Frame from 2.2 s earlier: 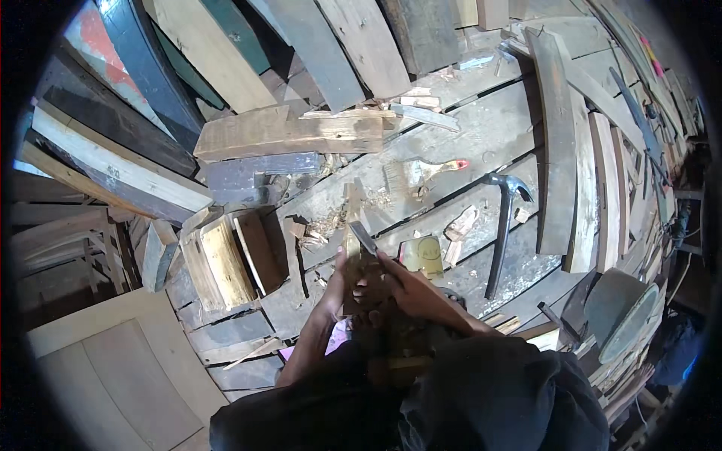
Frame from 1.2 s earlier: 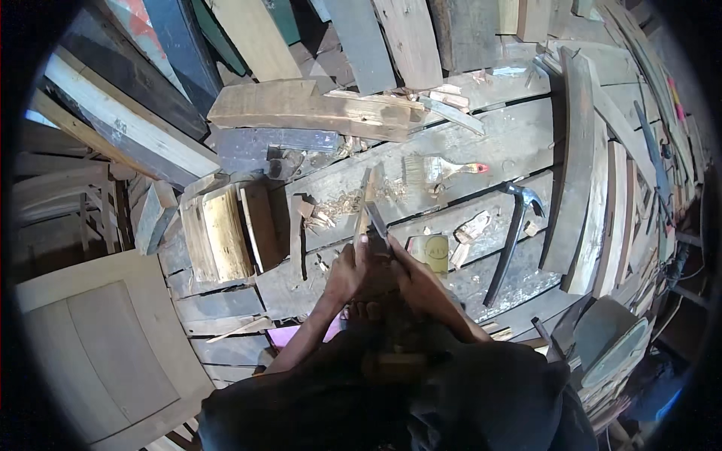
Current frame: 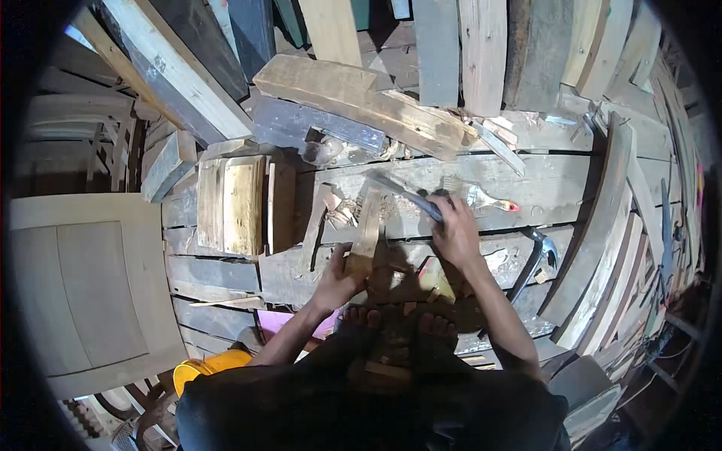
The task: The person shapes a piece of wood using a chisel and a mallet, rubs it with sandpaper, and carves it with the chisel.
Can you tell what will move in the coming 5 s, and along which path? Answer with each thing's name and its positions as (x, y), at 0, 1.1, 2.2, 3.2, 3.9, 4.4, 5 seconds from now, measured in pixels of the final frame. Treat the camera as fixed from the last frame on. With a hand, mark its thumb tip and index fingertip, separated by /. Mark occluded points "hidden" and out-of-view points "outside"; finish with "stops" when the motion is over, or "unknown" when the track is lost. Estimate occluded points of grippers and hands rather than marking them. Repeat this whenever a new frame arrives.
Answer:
thin flat wooden workpiece: (365, 231) (219, 155) (348, 233) (365, 244) (365, 243) (351, 245) (370, 241)
large metal chisel: (411, 196) (441, 233) (470, 239) (455, 226) (442, 207) (434, 207) (444, 204)
left hand: (367, 266)/(356, 245) (235, 151)/(241, 149) (296, 214)/(315, 219) (353, 262)/(350, 258) (354, 256)/(345, 256) (349, 256)/(340, 257) (362, 255)/(352, 256)
right hand: (434, 222)/(431, 198) (463, 267)/(461, 231) (494, 269)/(504, 248) (514, 278)/(511, 200) (505, 256)/(491, 229) (486, 240)/(471, 200) (457, 219)/(435, 183)

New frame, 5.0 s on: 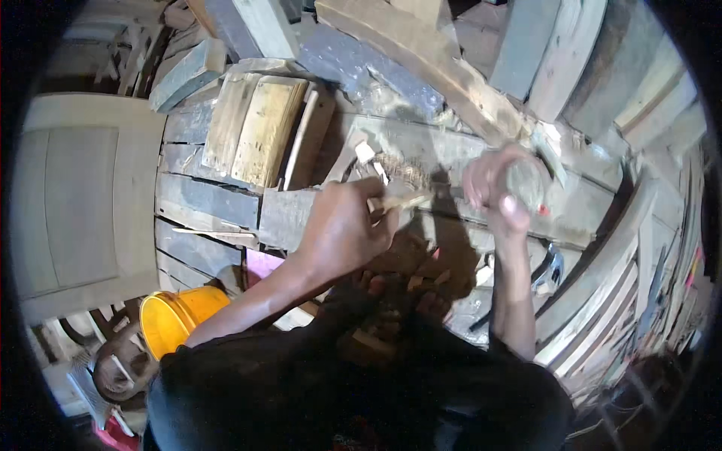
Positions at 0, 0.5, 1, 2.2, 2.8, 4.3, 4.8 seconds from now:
thin flat wooden workpiece: (400, 203) (394, 198) (389, 201) (419, 202) (429, 235) stops
large metal chisel: (513, 186) (503, 178) (496, 172) (466, 162) (488, 147) (488, 161) (487, 163)
claw hammer: (541, 276) (541, 276) (541, 276) (541, 276) (541, 276) (538, 281) (556, 242)
left hand: (392, 216)/(379, 214) (386, 213)/(371, 210) (383, 213)/(369, 208) (418, 200)/(420, 143) (457, 195)/(474, 139) (487, 191)/(467, 167) (485, 193)/(465, 174)
right hand: (526, 206)/(505, 161) (510, 212)/(490, 179) (477, 183)/(474, 157) (442, 190)/(435, 139) (483, 166)/(465, 105) (528, 302)/(513, 307) (559, 301)/(547, 304)

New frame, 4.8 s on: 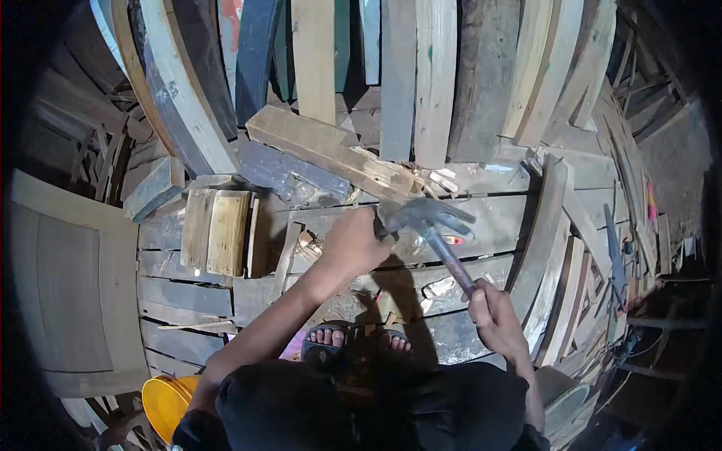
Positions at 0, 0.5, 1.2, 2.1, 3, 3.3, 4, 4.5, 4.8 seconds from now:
thin flat wooden workpiece: (340, 260) (340, 260) (340, 260) (340, 260) (340, 260) (340, 260) (340, 260) (329, 278) (305, 247)
large metal chisel: (387, 218) (395, 215) (376, 225) (336, 237) (305, 250) (299, 270) (372, 227) (395, 233) (396, 234)
claw hammer: (444, 250) (527, 209) (427, 256) (438, 247) (440, 254) (424, 250) stops
left hand: (390, 238)/(374, 230) (398, 238)/(378, 229) (375, 241)/(365, 235) (348, 251)/(343, 238) (289, 248)/(286, 244) (281, 274)/(276, 262) (306, 299)/(300, 279) (312, 321)/(303, 300) (307, 301)/(293, 288)
right hand: (474, 292)/(473, 301) (517, 270)/(507, 280) (469, 284)/(476, 294) (447, 282)/(442, 295) (452, 282)/(459, 283) (414, 271)/(422, 254) (383, 253)/(388, 246) (415, 252)/(421, 243) (418, 257)/(423, 247)

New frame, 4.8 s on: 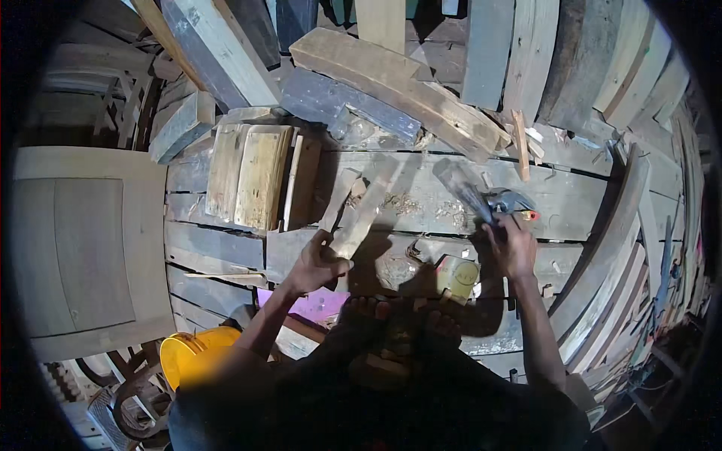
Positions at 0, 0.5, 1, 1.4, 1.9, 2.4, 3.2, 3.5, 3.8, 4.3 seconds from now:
thin flat wooden workpiece: (363, 214) (375, 210) (397, 237) (396, 236) (422, 259) (422, 265) (428, 263) (439, 261) (437, 265) (437, 269)
large metal chisel: (470, 197) (475, 218) stops
yellow and pink sandpaper: (457, 277) (457, 277) (454, 277) (466, 266) (452, 272) (443, 244) (435, 237) (436, 236) (429, 240) (433, 234)
left hand: (352, 263)/(337, 243) (352, 219)/(371, 216) (351, 230)/(367, 233) (331, 232)/(347, 237) (345, 251)/(360, 257) (365, 261)/(376, 264) (358, 264)/(367, 262) (358, 261)/(370, 259) (355, 264)/(366, 262) (349, 264)/(363, 262)
right hand: (489, 228)/(497, 216) (460, 269)/(467, 251) (452, 302)/(454, 268) (484, 269)/(481, 274) (459, 261)/(455, 255) (442, 254)/(440, 239) (442, 262)/(432, 239) (439, 264)/(433, 242) (428, 270)/(424, 247) (431, 263)/(427, 241)

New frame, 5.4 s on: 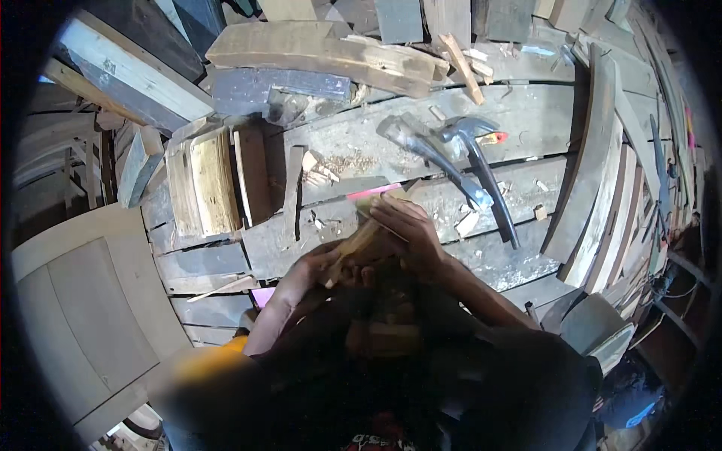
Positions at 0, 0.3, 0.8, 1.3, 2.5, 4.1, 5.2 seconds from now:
thin flat wooden workpiece: (361, 237) (362, 233) (354, 192) (366, 202) (345, 211) (390, 199) (336, 228)
yellow and pink sandpaper: (375, 201) (382, 186) (348, 148) (363, 193) (340, 163) (376, 177) (328, 192)
left hand: (336, 250)/(350, 242) (356, 261)/(347, 239) (346, 236)/(348, 240) (361, 235)/(368, 240) (336, 217)/(361, 231) (373, 216)/(380, 215) (324, 216)/(347, 234)
right hand: (396, 223)/(382, 203) (403, 215)/(386, 194) (366, 178)/(348, 158) (381, 215)/(362, 201) (361, 187)/(345, 177) (392, 191)/(384, 187) (339, 208)/(329, 201)

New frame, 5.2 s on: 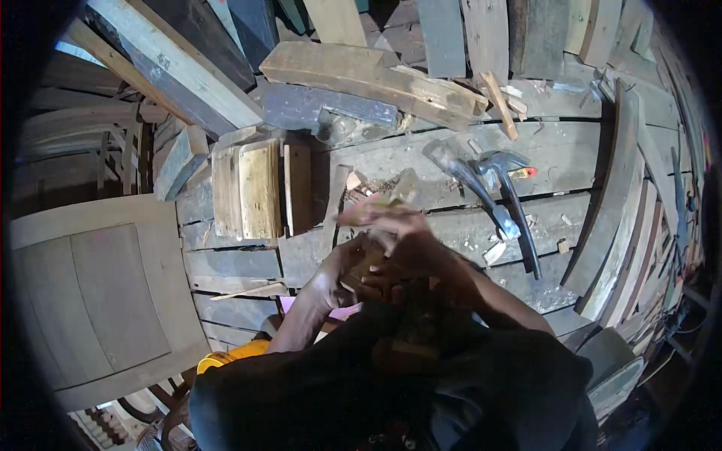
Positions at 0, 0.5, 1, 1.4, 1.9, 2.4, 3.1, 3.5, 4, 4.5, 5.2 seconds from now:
thin flat wooden workpiece: (373, 246) (380, 239) (370, 230) (374, 244) (388, 170) (391, 196) (394, 247) (393, 250) (387, 251) (387, 237) (387, 246)
yellow and pink sandpaper: (368, 212) (388, 191) (386, 175) (361, 216) (440, 173) (471, 191) (407, 201) (406, 199) (407, 200) (426, 188) (411, 200)
left hand: (363, 233)/(384, 252) (371, 231)/(390, 249) (354, 234)/(377, 251) (361, 234)/(381, 253) (358, 226)/(374, 240) (377, 245)/(383, 247) (377, 239)/(397, 257) (369, 243)/(389, 260) (371, 240)/(391, 261) (371, 239)/(391, 255) (368, 242)/(387, 264)
right hand: (377, 227)/(369, 220) (391, 208)/(386, 200) (391, 198)/(382, 188) (375, 228)/(361, 213) (468, 146)/(452, 147) (468, 196)/(490, 168) (408, 239)/(386, 223) (414, 231)/(400, 224) (406, 230)/(399, 218) (427, 222)/(419, 211) (420, 232)/(415, 228)

